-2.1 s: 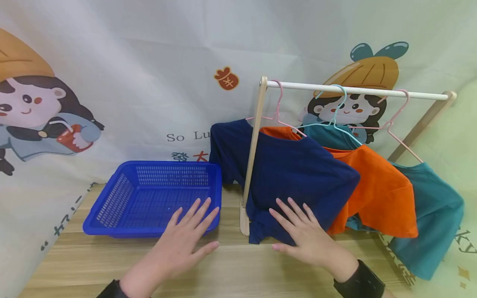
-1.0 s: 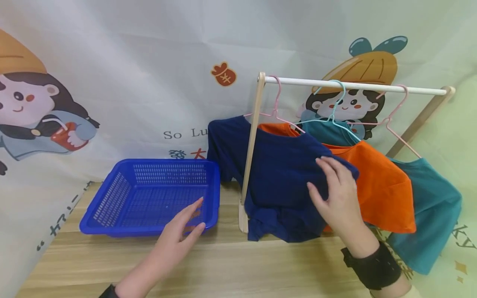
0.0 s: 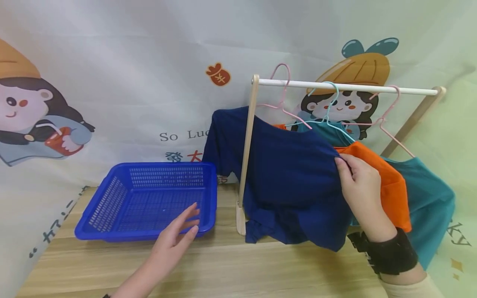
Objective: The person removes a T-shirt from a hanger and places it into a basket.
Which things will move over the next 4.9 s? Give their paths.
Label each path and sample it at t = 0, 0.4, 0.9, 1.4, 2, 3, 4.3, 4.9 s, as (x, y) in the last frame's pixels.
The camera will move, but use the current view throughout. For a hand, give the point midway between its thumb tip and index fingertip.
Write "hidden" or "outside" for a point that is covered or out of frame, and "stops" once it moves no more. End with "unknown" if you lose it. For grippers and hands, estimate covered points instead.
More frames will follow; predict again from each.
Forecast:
navy blue T-shirt: (287, 174) (297, 175) (311, 202) (330, 229) (312, 247) (271, 252) (275, 250) (269, 259)
pink hanger: (280, 113) (309, 117) (321, 154) (320, 182) (286, 208) (208, 235) (191, 230) (202, 233)
left hand: (195, 210) (194, 211) (193, 214) (194, 217) (206, 218) (204, 229) (186, 224) (194, 230)
right hand: (324, 157) (346, 169) (357, 205) (377, 227) (354, 235) (307, 226) (329, 228) (313, 233)

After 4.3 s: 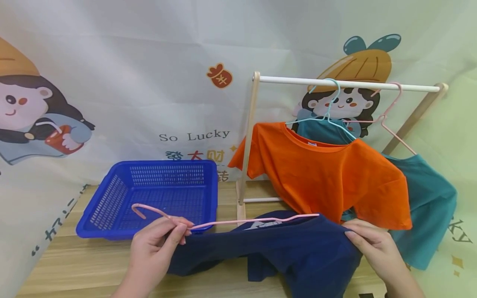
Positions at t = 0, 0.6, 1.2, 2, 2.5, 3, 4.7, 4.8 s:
navy blue T-shirt: (276, 248) (270, 257) (261, 262) (259, 261) (259, 261) (255, 261) (261, 259) (261, 259)
pink hanger: (192, 228) (203, 231) (224, 242) (234, 233) (248, 231) (289, 223) hidden hidden
left hand: (187, 222) (196, 228) (214, 234) (201, 232) (192, 235) (179, 228) (237, 255) (237, 255)
right hand: (330, 226) (314, 231) (305, 224) (299, 233) (313, 230) (351, 230) unknown

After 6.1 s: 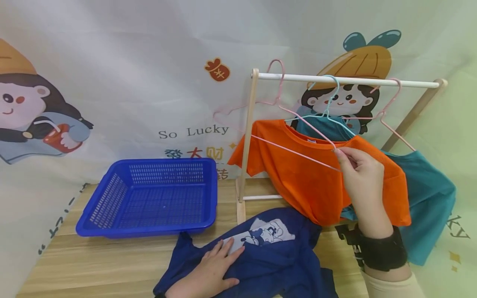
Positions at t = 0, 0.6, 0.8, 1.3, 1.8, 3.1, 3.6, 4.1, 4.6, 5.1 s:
navy blue T-shirt: (261, 257) (261, 257) (261, 257) (261, 257) (258, 260) (219, 225) (154, 169) (160, 188) (174, 198) (168, 197)
pink hanger: (276, 116) (269, 125) stops
right hand: (323, 150) (316, 160) (322, 160) (345, 165) (375, 163) (370, 165) (369, 166) (367, 166) (366, 165) (358, 162)

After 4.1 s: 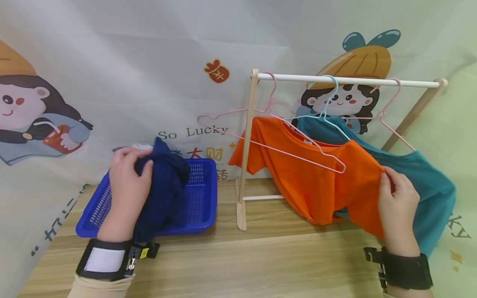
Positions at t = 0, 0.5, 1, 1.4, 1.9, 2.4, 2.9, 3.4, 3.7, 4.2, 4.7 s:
navy blue T-shirt: (159, 189) (173, 198) (167, 198) stops
orange T-shirt: (319, 174) (319, 174) (318, 175) (320, 169) (328, 169) (336, 196) (351, 224) (351, 235) (332, 238) (290, 231) (272, 236)
light blue hanger: (323, 121) (323, 121) (322, 121) (331, 117) (348, 120) (360, 153) (377, 184) (369, 204) (333, 211) (266, 220) (242, 230)
left hand: (149, 154) (164, 177) (185, 193) (204, 209) (207, 211) (210, 215) (213, 217) (212, 215) (213, 214) (223, 218) (235, 226)
right hand: (367, 167) (366, 165) (358, 162) (368, 159) (380, 168) (390, 202) (421, 233) (419, 241) (383, 233) (333, 223) (316, 223)

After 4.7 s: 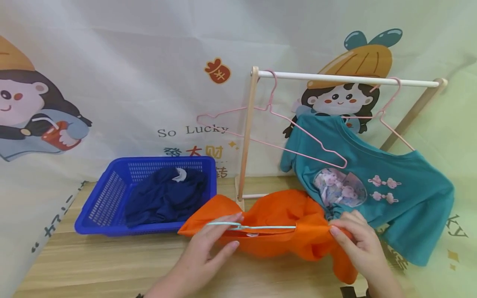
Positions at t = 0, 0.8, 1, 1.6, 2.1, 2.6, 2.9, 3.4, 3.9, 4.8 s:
orange T-shirt: (272, 234) (252, 245) (251, 245) (255, 243) (256, 244) (253, 257) (253, 257) (254, 256) (251, 253) (244, 252)
light blue hanger: (242, 228) (210, 227) (205, 226) (198, 221) (189, 219) (221, 233) (235, 241) (239, 239) (271, 226) (319, 218)
left hand: (234, 224) (209, 222) (203, 219) (197, 215) (188, 213) (216, 226) (229, 233) (228, 227) (204, 221) (190, 212)
right hand: (315, 222) (304, 222) (307, 220) (319, 209) (323, 208) (317, 210) (289, 228) (289, 240) (313, 234) (353, 233)

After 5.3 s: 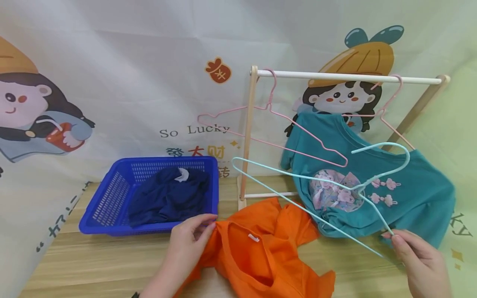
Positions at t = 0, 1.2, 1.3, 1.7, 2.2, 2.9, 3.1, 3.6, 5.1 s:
orange T-shirt: (257, 252) (256, 256) (256, 256) (255, 257) (256, 255) (259, 257) (259, 257) (254, 251) (153, 156)
light blue hanger: (355, 198) (391, 141) (394, 136) (356, 127) (334, 116) (324, 124) stops
left hand: (213, 217) (239, 258) (239, 259) (237, 260) (234, 260) (229, 256) (229, 251) (223, 227) (112, 127)

